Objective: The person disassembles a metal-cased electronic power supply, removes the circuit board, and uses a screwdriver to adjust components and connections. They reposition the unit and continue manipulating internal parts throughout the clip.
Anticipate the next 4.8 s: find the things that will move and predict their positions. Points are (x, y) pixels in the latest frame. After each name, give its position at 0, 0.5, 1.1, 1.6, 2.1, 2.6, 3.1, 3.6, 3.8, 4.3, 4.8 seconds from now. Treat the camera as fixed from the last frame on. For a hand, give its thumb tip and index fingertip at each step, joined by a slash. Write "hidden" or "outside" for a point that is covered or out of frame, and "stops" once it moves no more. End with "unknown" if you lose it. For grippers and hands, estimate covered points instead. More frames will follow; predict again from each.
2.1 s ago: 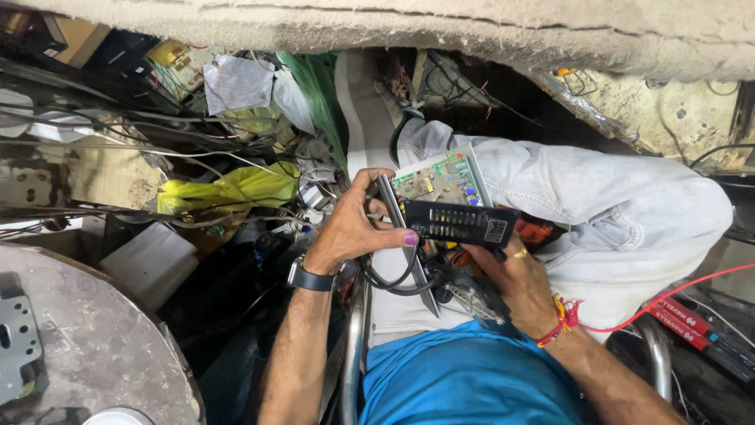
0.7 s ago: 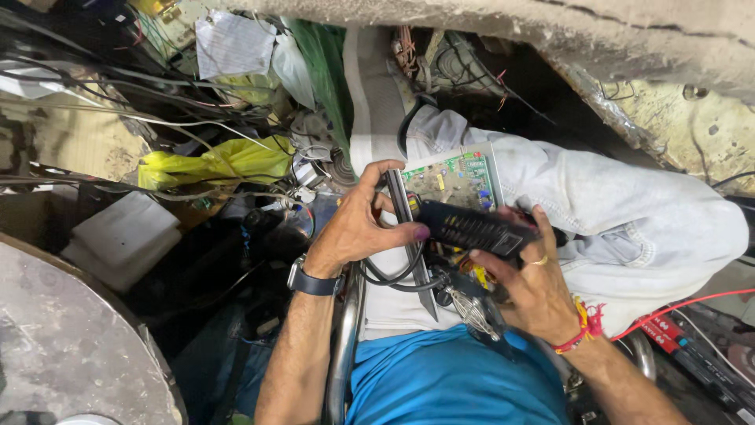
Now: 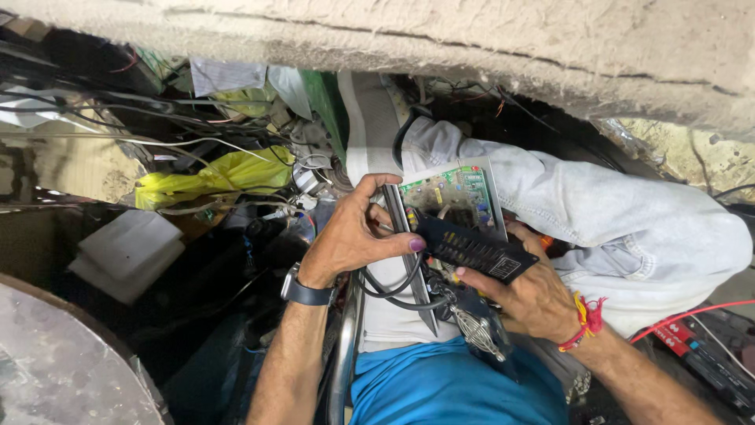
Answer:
open metal-cased power supply: (454, 236) (454, 234) (455, 234) (453, 232) (449, 227) (470, 219) (497, 237) (479, 227) (500, 252) outside outside
black vented end plate with cable: (474, 249) (469, 249) (469, 243) (463, 239) (460, 231) (494, 232) (540, 228) (474, 198) (483, 195) outside outside
left hand: (416, 245)/(397, 185) (415, 246)/(398, 185) (414, 246)/(398, 181) (416, 243)/(401, 174) (414, 229)/(405, 172) (420, 252)/(407, 170) (458, 305)/(401, 194) outside/(485, 399) outside unknown
right hand: (476, 308)/(459, 272) (484, 289)/(478, 286) (474, 305)/(477, 271) (489, 290)/(477, 265) (470, 296)/(472, 264) (497, 278)/(534, 240) (625, 279)/(556, 217) (630, 245)/(551, 218) (706, 233)/(615, 199) outside outside

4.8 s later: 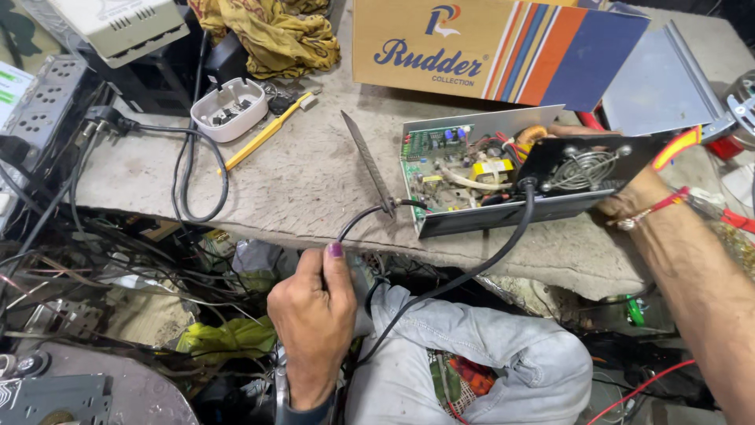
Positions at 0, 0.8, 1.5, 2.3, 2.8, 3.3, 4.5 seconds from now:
black vented end plate with cable: (368, 163) (370, 208) (358, 236) stops
Rudder cardboard shoebox: (490, 50) (490, 50) (490, 50) outside outside outside outside
left hand: (335, 248)/(336, 265) (337, 237)/(319, 216) (388, 61)/outside outside (393, 9)/outside (409, 22)/outside (406, 32)/outside
right hand: (566, 135)/(549, 125) (582, 139)/(583, 143) (606, 102)/(658, 33) (560, 82)/(579, 64) (542, 39)/(539, 29) (575, 45)/(583, 45) (531, 63)/(538, 59)

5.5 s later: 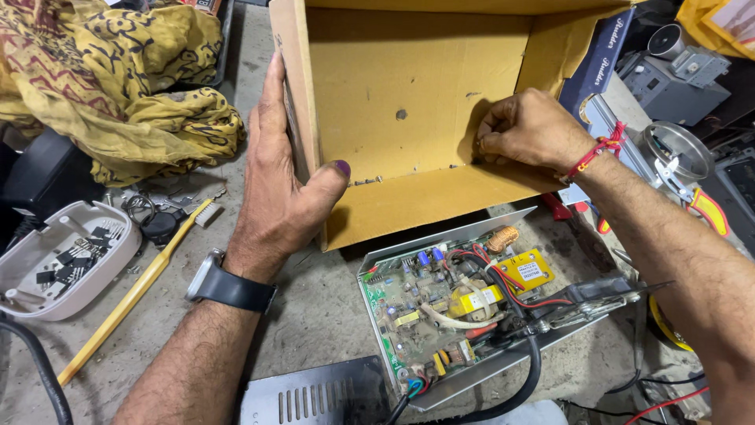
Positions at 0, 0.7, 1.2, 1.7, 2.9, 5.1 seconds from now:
Rudder cardboard shoebox: (439, 118) (442, 119) (428, 139) (429, 189) (459, 177) (459, 177)
small metal screw: (373, 181) (371, 181) (488, 188) (668, 199) (688, 395) hidden
left hand: (334, 172)/(266, 61) (339, 171)/(266, 56) (340, 165)/(268, 73) (277, 168)/(286, 150) (240, 175)/(229, 186) outside
right hand: (485, 143)/(486, 141) (383, 179)/(402, 169) (388, 181)/(400, 173) (668, 207)/(664, 207) (746, 393)/(737, 382) unknown

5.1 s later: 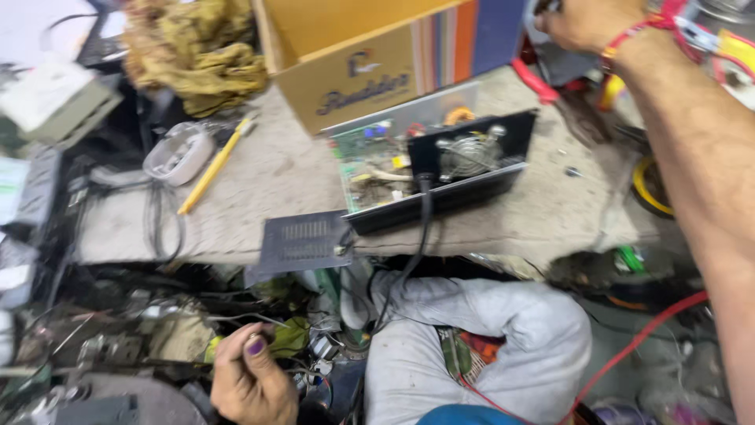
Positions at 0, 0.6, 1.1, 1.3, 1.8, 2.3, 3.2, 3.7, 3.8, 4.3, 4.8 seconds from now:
black vented end plate with cable: (304, 242) (304, 242) (304, 242) (304, 242) (304, 242) (304, 242) (304, 242) (304, 242) (304, 242) (350, 201) (380, 211)
red-handled screwdriver: hidden hidden hidden outside (704, 158) (627, 305) (579, 196) (569, 95) (572, 94) (518, 126) (517, 131)
small metal screw: hidden hidden hidden hidden (401, 336) (458, 321) (406, 243) (432, 215) (436, 211) (450, 195) (449, 193)
left hand: (252, 343)/(254, 336) (276, 325)/(275, 319) (316, 285)/(314, 280) (318, 285)/(317, 280) (394, 331)/(394, 323) (449, 324)/(467, 320) (401, 256)/(403, 245) (380, 164)/(389, 159) (373, 163)/(381, 156) (344, 204)/(337, 162) (357, 218)/(353, 178)

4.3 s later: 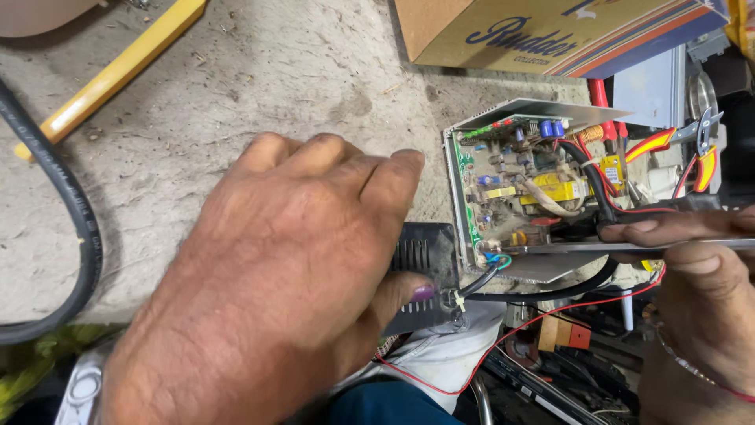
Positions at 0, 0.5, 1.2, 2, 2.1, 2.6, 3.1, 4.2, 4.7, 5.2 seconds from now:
open metal-cased power supply: (543, 189) (543, 189) (543, 189) (543, 189) (543, 189) (543, 189) (543, 189) (545, 179) (544, 179) (535, 173)
black vented end plate with cable: (413, 274) (429, 280) (415, 251) (421, 273) (422, 276) (427, 294) (367, 308) stops
red-handled screwdriver: (661, 247) (658, 253) (680, 255) (646, 236) (665, 220) (717, 278) (670, 262) (641, 255) (653, 250) (662, 247)
left hand: (418, 292)/(399, 183) (420, 311)/(402, 212) (429, 335)/(422, 251) (365, 231)/(360, 189) (358, 227)/(353, 179) (396, 229)/(366, 159) (550, 148)/(621, 51) (510, 184)/(547, 62) (518, 185)/(543, 71) (433, 210)/(563, 32)
right hand: (699, 263)/(697, 242) (673, 270)/(696, 253) (623, 248)/(633, 242) (670, 248)/(690, 217) (689, 239)/(714, 228) (675, 253)/(672, 251) (582, 235)/(615, 242) (565, 234)/(580, 223) (545, 231)/(576, 229) (566, 230)/(579, 224)

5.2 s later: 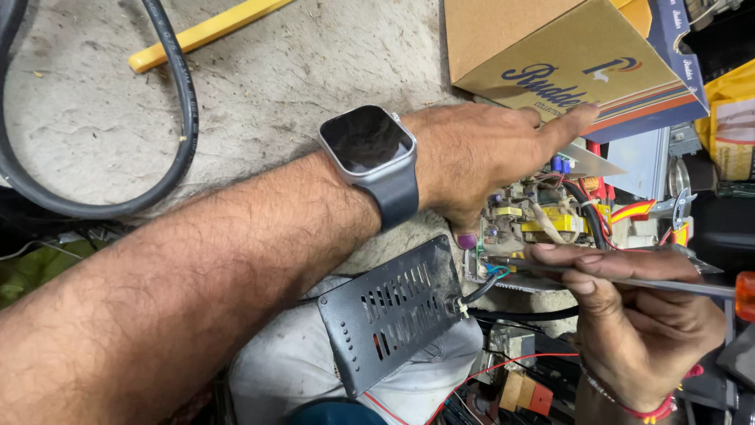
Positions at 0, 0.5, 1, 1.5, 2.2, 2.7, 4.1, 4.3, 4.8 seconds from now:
open metal-cased power supply: (545, 218) (546, 216) (549, 220) (535, 259) (531, 278) (536, 276) (535, 272) (536, 273) (541, 274)
black vented end plate with cable: (393, 313) (393, 313) (393, 313) (408, 355) (468, 369) (464, 367) (481, 341) (484, 344) (490, 346)
red-handled screwdriver: (661, 284) (657, 262) (659, 276) (638, 353) (632, 355) (649, 362) (651, 340) (654, 339) (648, 350)
left hand: (456, 239)/(582, 107) (460, 231)/(548, 128) (465, 232)/(538, 125) (455, 283)/(511, 191) (498, 340)/(543, 235) (486, 345)/(540, 247) (523, 374)/(483, 266) (520, 377)/(488, 265) (513, 373)/(503, 261)
right hand: (581, 264)/(592, 261) (590, 254)/(607, 251) (589, 275)/(614, 260) (579, 340)/(583, 330) (596, 350)/(609, 349) (592, 356)/(612, 345) (602, 341)/(609, 342) (600, 340)/(609, 340) (590, 353)/(605, 340)

